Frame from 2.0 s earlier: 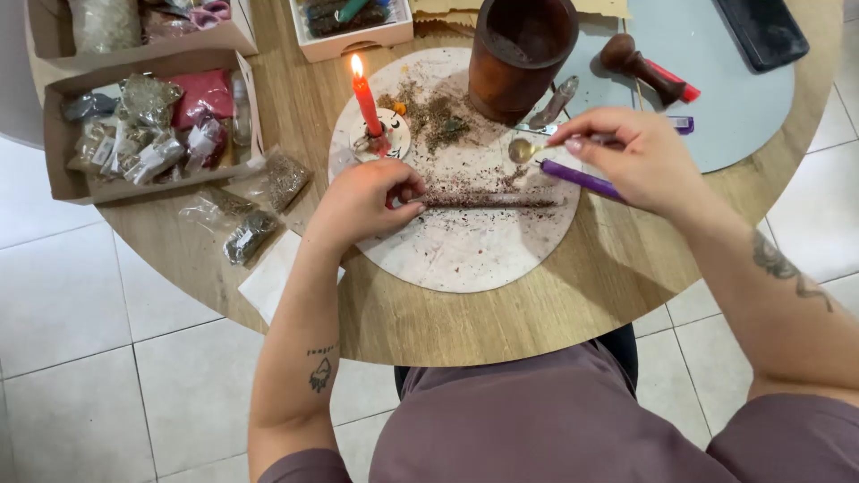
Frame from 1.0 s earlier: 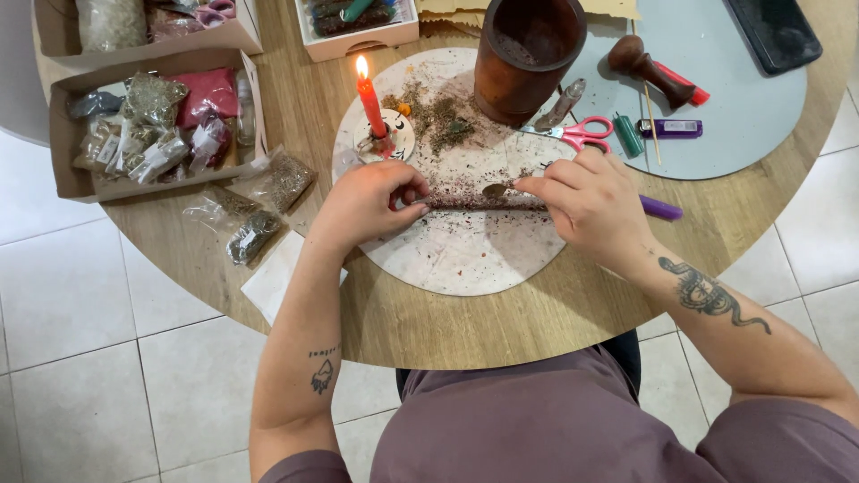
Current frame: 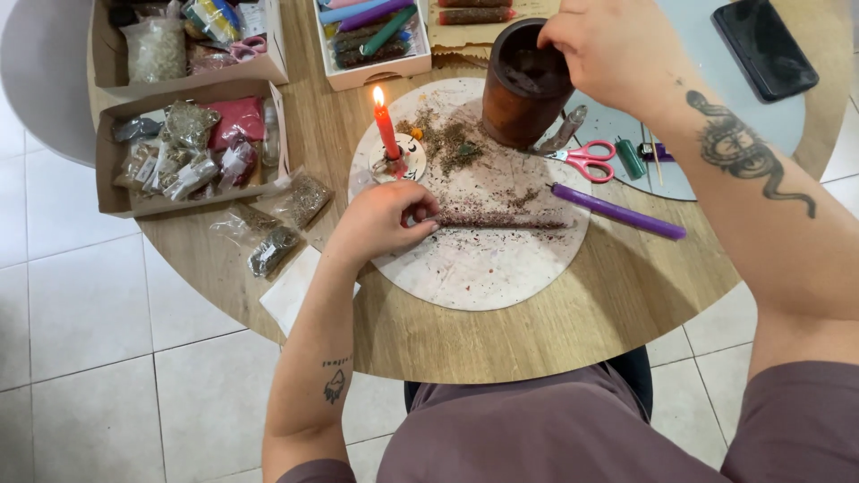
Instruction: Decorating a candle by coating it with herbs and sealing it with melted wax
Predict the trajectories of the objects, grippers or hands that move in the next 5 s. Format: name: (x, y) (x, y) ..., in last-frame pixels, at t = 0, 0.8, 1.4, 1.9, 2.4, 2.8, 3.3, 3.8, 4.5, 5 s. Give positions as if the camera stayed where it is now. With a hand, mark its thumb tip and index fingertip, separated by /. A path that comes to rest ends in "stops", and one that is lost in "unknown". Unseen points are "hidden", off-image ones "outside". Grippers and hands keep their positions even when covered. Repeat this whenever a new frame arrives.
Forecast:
small gold spoon with white handle: (548, 48) (559, 64) (593, 208) (593, 210) (581, 208) (571, 210) (560, 210) (543, 209) (560, 208) (523, 65)
right hand: (567, 45)/(548, 42) (586, 61)/(570, 61) (612, 213)/(601, 182) (621, 212)/(608, 192) (602, 211)/(588, 198) (590, 213)/(578, 205) (581, 212)/(566, 200) (567, 214)/(553, 210) (588, 216)/(574, 210) (546, 50)/(529, 54)

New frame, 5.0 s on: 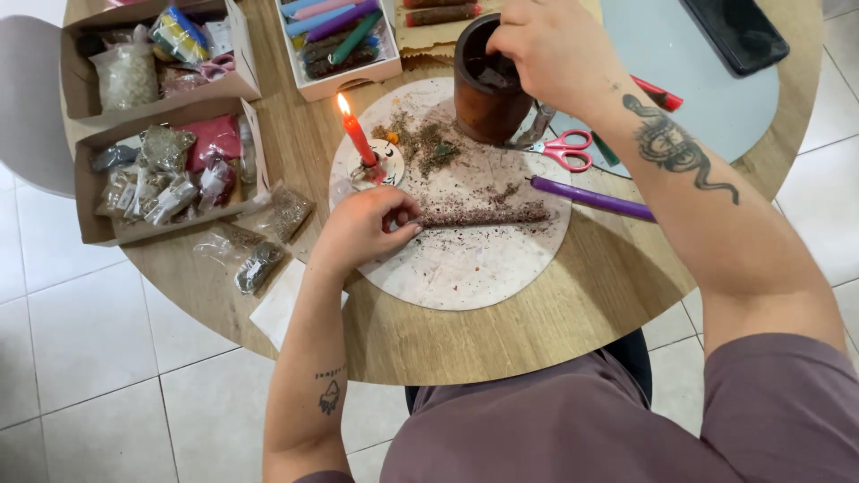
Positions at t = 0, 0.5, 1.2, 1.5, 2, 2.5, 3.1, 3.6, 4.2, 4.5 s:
small gold spoon with white handle: (491, 60) (534, 59) (550, 196) (545, 196) (533, 197) (527, 198) (531, 200) (553, 206) (570, 67) (527, 63)
right hand: (513, 43)/(497, 49) (561, 52)/(542, 56) (573, 192)/(554, 186) (569, 192)/(551, 186) (553, 193)/(536, 186) (546, 195)/(528, 188) (552, 201)/(535, 197) (573, 205)/(557, 201) (595, 75)/(577, 68) (529, 56)/(525, 32)

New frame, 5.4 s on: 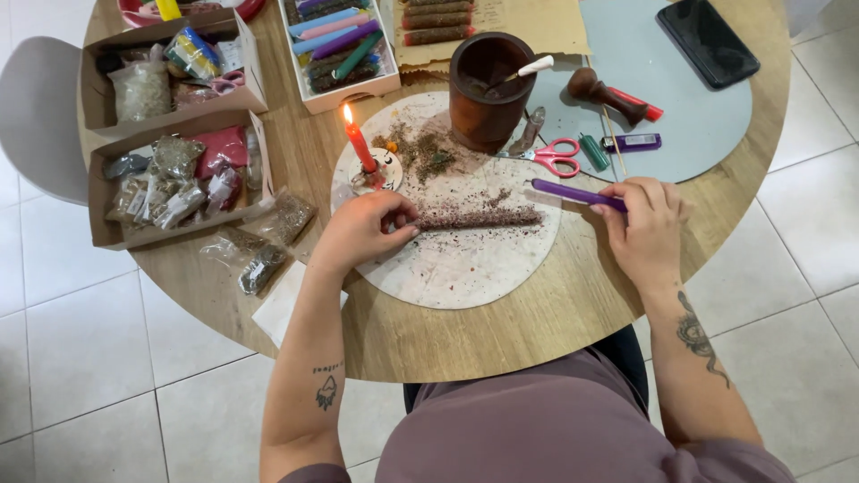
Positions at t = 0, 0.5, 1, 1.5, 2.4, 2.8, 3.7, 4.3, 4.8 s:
purple taper candle: (595, 199) (619, 186) (605, 194) (433, 156) (413, 159) (424, 156) (423, 161) (395, 193) (417, 165)
pink-handled scissors: (540, 156) (540, 156) (540, 156) (545, 156) (508, 127) (478, 147) (478, 153) (570, 162) (535, 166)
left hand: (414, 234)/(413, 219) (416, 237)/(416, 215) (473, 242)/(477, 203) (428, 149)/(440, 141) (413, 158)/(421, 130) (424, 158)/(429, 124) (419, 161)/(428, 126) (403, 183)/(408, 157) (420, 172)/(400, 141)
right hand: (596, 206)/(607, 195) (617, 194)/(630, 186) (597, 220)/(613, 199) (568, 162)/(558, 147) (516, 158)/(513, 118) (486, 175)/(482, 134) (485, 179)/(477, 148) (619, 169)/(606, 177) (450, 175)/(436, 152)

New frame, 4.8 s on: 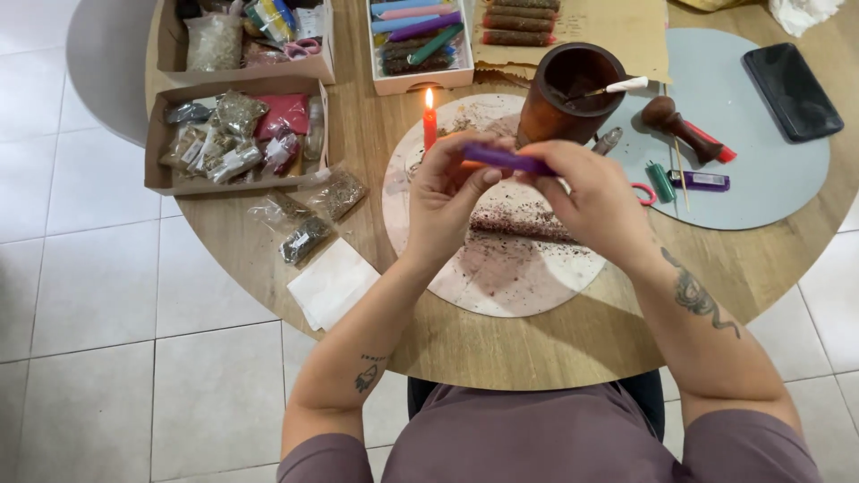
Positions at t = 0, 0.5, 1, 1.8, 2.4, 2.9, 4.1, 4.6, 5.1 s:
purple taper candle: (514, 162) (499, 120) (500, 121) (691, 223) (691, 238) (698, 233) (704, 233) (711, 234) (713, 234)
left hand: (501, 170)/(488, 135) (545, 239)/(516, 237) (539, 232)/(513, 234) (478, 216)/(470, 204) (469, 230)/(468, 205) (466, 225)/(466, 207) (465, 227)/(462, 212) stops
right hand: (524, 179)/(516, 153) (502, 131)/(498, 111) (503, 133)/(501, 111) (689, 220)/(689, 212) (679, 226)/(672, 226) (690, 223)/(675, 223) (701, 223)/(676, 224) (701, 220)/(682, 223) (706, 220)/(683, 224)

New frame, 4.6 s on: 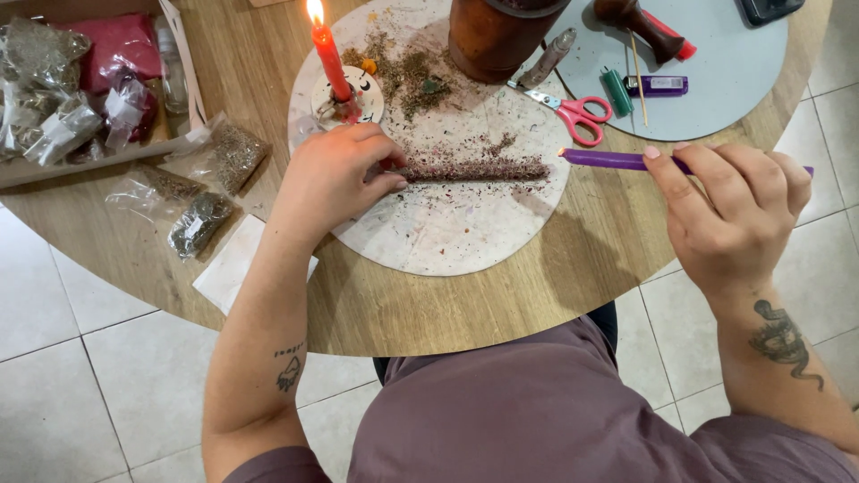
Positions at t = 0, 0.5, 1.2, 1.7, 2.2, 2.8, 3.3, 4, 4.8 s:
right hand: (672, 149)/(650, 154) (678, 148)/(651, 155) (681, 146)/(641, 146) (670, 139)/(645, 146) (674, 144)/(646, 149) (665, 140)/(642, 149) (667, 139)/(639, 147) (667, 141)/(634, 147) (659, 139)/(629, 148)

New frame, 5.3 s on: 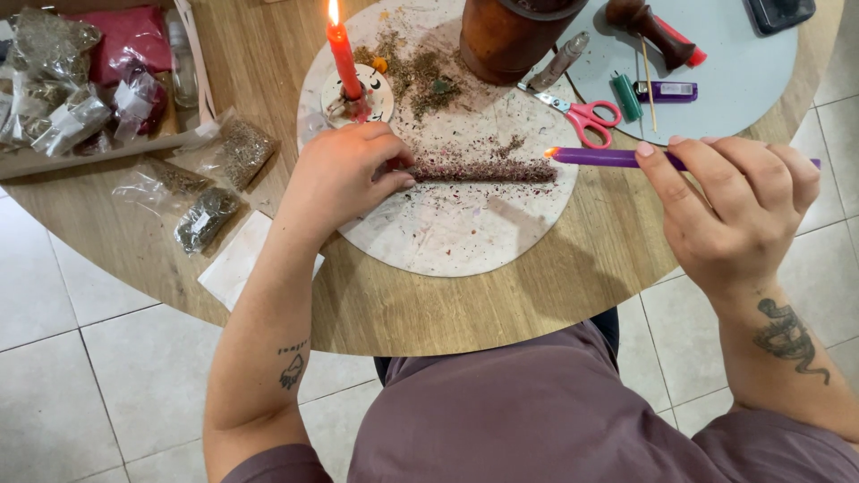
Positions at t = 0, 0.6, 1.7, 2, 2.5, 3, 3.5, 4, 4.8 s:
purple taper candle: (683, 160) (679, 159) (675, 155) (674, 155) (668, 154) (667, 153) (661, 151) (658, 150) (648, 148)
right hand: (666, 145)/(640, 152) (665, 143)/(634, 151) (668, 142)/(628, 148) (665, 145)/(626, 147) (659, 141)/(619, 147) (661, 140)/(619, 147) (657, 141)/(614, 145) (649, 141)/(611, 143) (632, 134)/(601, 143)

